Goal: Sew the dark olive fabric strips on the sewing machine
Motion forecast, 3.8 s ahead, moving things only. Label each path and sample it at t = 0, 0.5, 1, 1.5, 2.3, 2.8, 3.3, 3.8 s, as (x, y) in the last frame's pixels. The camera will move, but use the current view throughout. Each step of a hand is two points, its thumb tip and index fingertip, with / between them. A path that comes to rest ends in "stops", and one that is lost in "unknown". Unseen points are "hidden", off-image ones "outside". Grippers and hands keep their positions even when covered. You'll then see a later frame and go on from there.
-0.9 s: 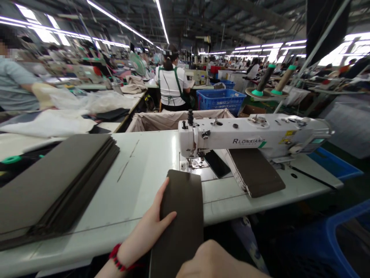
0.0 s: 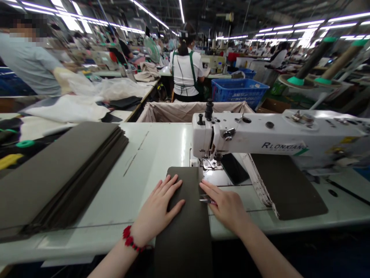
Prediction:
dark olive fabric strip: (184, 216) (186, 210) (186, 209) (187, 207) (185, 182) (184, 166) (183, 155) (183, 144)

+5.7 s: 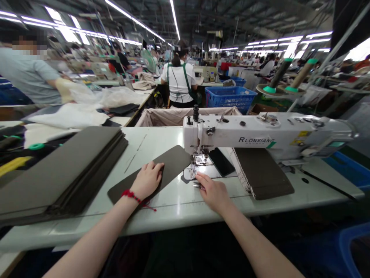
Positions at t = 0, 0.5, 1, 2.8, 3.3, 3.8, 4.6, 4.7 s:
dark olive fabric strip: (157, 171) (158, 206) (165, 204) (142, 195) (103, 178) (66, 161) stops
dark olive fabric strip: (263, 170) (263, 170) (263, 170) (263, 170) (263, 171) (253, 177) (176, 213) (179, 212)
small thread snips: (198, 185) (216, 226) (217, 227) (225, 228) (258, 198) (252, 223) (197, 193) (198, 191)
left hand: (161, 172)/(163, 165) (157, 206)/(167, 196) (166, 204)/(175, 196) (136, 198)/(134, 188) unknown
right hand: (203, 188)/(196, 176) (220, 228)/(211, 212) (214, 231)/(217, 239) (223, 224)/(217, 217) (254, 196)/(254, 177) (252, 220)/(246, 206) (199, 193)/(191, 180) (199, 191)/(193, 178)

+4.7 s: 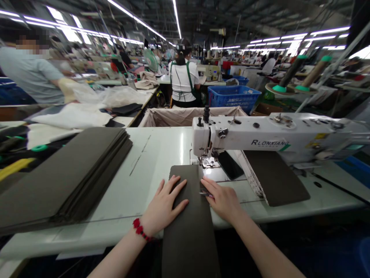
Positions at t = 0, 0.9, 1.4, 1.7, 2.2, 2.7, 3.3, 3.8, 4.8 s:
dark olive fabric strip: (187, 216) (189, 204) (188, 203) (187, 196) (187, 182) (184, 167) (183, 155) (182, 145) (183, 144)

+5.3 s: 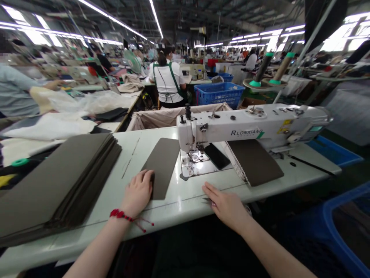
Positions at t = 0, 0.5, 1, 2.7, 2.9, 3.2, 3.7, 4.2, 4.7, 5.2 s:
dark olive fabric strip: (161, 164) (162, 213) (170, 203) (58, 177) (62, 172) stops
dark olive fabric strip: (255, 160) (255, 160) (255, 160) (255, 160) (245, 177) (196, 207) (175, 210) (175, 202) stops
small thread snips: (210, 202) (230, 230) (223, 222) (262, 184) (248, 218) (251, 210) (255, 201) (257, 184) (213, 188) (197, 177)
left hand: (151, 183)/(153, 175) (141, 208)/(147, 202) (154, 196)/(158, 189) (50, 173)/(23, 171) (82, 168)/(62, 155) (189, 221)/(193, 196) (167, 215)/(170, 199) (168, 214)/(171, 193) (170, 214)/(173, 192) (171, 201)/(173, 183)
right hand: (216, 204)/(203, 189) (229, 231)/(228, 232) (223, 226)/(224, 232) (266, 186)/(257, 172) (254, 216)/(238, 203) (174, 270)/(177, 265) (256, 200)/(252, 201) (257, 185)/(253, 183) (215, 189)/(207, 182) (200, 177)/(191, 167)

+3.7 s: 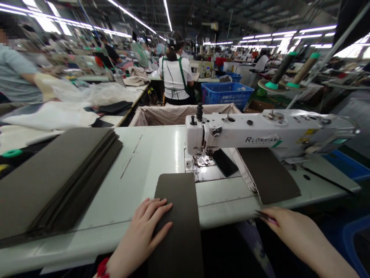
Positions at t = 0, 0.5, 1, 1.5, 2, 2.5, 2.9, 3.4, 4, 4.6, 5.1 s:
dark olive fabric strip: (177, 219) (178, 209) (180, 210) (179, 207) (184, 204) (184, 202) (184, 201) (182, 194) (182, 177) (178, 161) (177, 150)
stack of olive fabric strips with pale edges: (267, 175) (262, 169) stops
small thread snips: (267, 218) (270, 198) (221, 199) (202, 184) stops
left hand: (168, 225)/(172, 207) (170, 223)/(174, 200) (172, 224)/(177, 199) (173, 209)/(177, 188) (180, 198)/(183, 179) (180, 198)/(183, 179) unknown
right hand: (269, 217)/(263, 217) (271, 199)/(264, 196) (223, 200)/(214, 191) (206, 184)/(197, 172) (205, 185)/(198, 172) (204, 184)/(198, 172) (205, 185)/(197, 173) stops

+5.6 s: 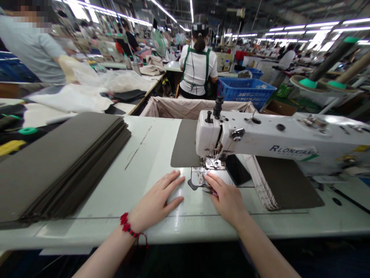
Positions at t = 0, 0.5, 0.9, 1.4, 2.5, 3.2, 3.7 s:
dark olive fabric strip: (186, 142) (186, 142) (186, 142) (187, 138) (172, 214) stops
small thread snips: (210, 191) (211, 191) (211, 191) (211, 190) (249, 255) (229, 237) (227, 235)
right hand: (215, 192)/(206, 177) (215, 192)/(205, 177) (214, 192)/(205, 176) (214, 192)/(206, 177) (240, 251)/(238, 257) (230, 244)/(229, 250) (228, 243)/(228, 249)

